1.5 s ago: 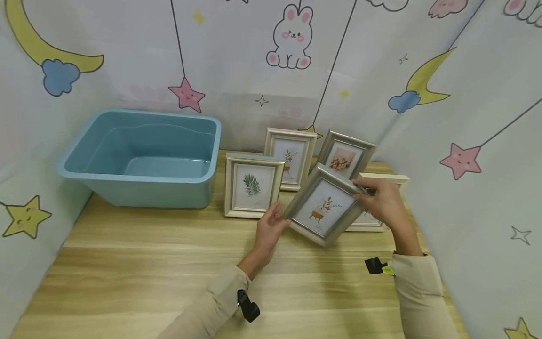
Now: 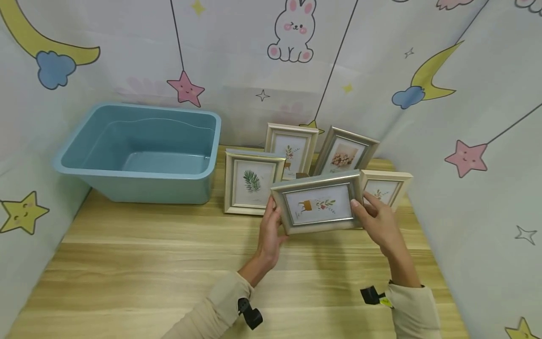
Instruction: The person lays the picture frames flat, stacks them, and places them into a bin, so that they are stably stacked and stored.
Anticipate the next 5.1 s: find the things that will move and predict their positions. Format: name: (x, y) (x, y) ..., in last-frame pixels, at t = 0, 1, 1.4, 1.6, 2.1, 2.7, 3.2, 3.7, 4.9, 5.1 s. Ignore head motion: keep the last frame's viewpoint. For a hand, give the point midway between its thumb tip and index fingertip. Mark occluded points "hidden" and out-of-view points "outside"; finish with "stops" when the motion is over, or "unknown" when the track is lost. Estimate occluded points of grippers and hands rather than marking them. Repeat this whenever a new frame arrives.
silver picture frame with deer print: (318, 203) (311, 212) (310, 218) (309, 218) (306, 220) (303, 223) (302, 218) (298, 212) (288, 207) (287, 209)
left hand: (270, 198) (269, 201) (272, 191) (268, 186) (265, 191) (265, 203) (258, 208) (254, 201) (243, 187) (243, 189)
right hand: (352, 196) (334, 212) (328, 221) (325, 222) (321, 220) (322, 218) (325, 215) (331, 208) (326, 211) (326, 212)

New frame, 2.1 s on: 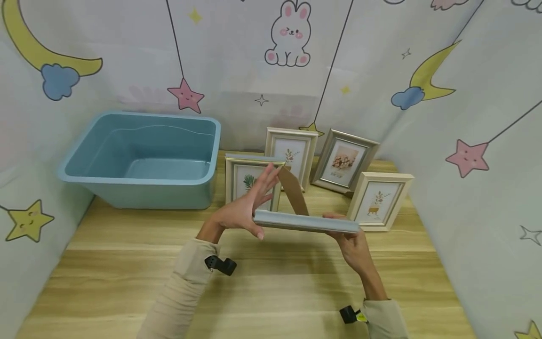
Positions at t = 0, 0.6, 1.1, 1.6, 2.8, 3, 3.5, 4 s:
silver picture frame with deer print: (306, 222) (302, 226) (302, 221) (297, 215) (288, 209) (287, 212) (282, 231) (274, 250)
left hand: (263, 194) (264, 206) (257, 211) (253, 204) (243, 191) (242, 193) (242, 218) (234, 236)
right hand: (321, 222) (321, 220) (325, 217) (330, 210) (326, 213) (326, 215) (319, 228) (307, 244)

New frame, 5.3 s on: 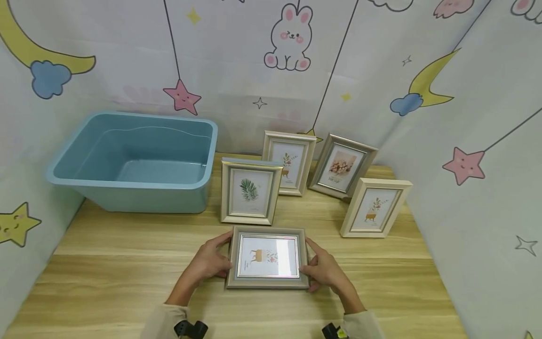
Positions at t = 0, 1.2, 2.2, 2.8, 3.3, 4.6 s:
gold picture frame with green leaf print: (250, 191) (250, 191) (247, 189) (248, 191) (261, 185) (266, 202)
left hand: (229, 248) (225, 236) (223, 207) (224, 205) (228, 205) (225, 200)
right hand: (297, 252) (304, 242) (272, 167) (276, 169) (294, 168) (305, 191)

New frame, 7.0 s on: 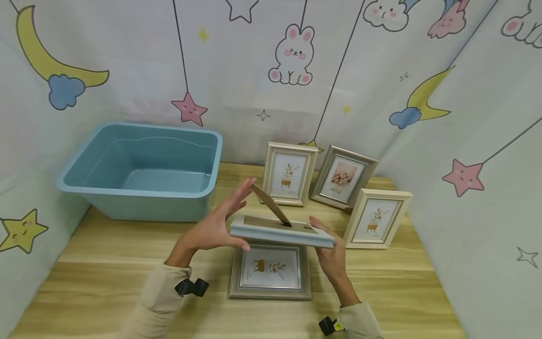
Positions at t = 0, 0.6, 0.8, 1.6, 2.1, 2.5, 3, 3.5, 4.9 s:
gold picture frame with green leaf print: (282, 231) (287, 227) (286, 225) (280, 222) (275, 222) (277, 226) (273, 240) (272, 248) (272, 262)
left hand: (247, 212) (242, 222) (241, 221) (233, 210) (231, 202) (233, 207) (231, 228) (232, 234) (232, 254)
right hand: (305, 228) (314, 224) (317, 221) (316, 226) (308, 228) (313, 230) (308, 241) (305, 248) (302, 256)

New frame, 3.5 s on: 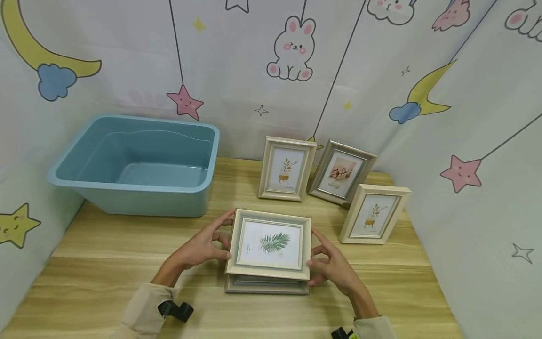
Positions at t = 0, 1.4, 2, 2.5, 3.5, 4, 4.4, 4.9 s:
gold picture frame with green leaf print: (270, 244) (270, 257) stops
left hand: (229, 230) (230, 250) (229, 250) (230, 239) (319, 208) (344, 218) (348, 221) (340, 219)
right hand: (303, 244) (300, 252) (300, 252) (305, 249) (402, 198) (396, 194) (393, 194) (395, 200)

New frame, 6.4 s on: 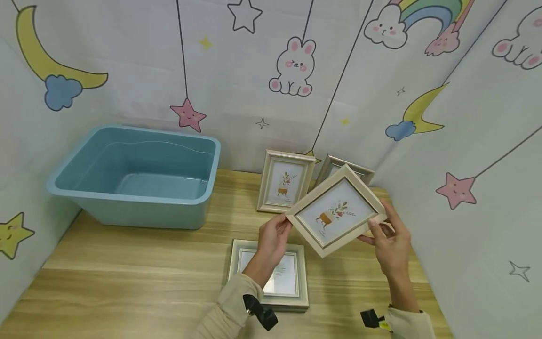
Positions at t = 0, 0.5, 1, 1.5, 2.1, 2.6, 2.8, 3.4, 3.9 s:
cream picture frame with deer print: (335, 211) (324, 205) (310, 212) (313, 217) (313, 226) (308, 226) (307, 225) (298, 234) (296, 246)
left hand: (283, 212) (276, 208) (265, 207) (270, 208) (271, 215) (268, 215) (267, 214) (261, 209) (257, 216)
right hand: (367, 210) (356, 212) (346, 220) (344, 218) (336, 225) (330, 231) (327, 232) (316, 246) (313, 245)

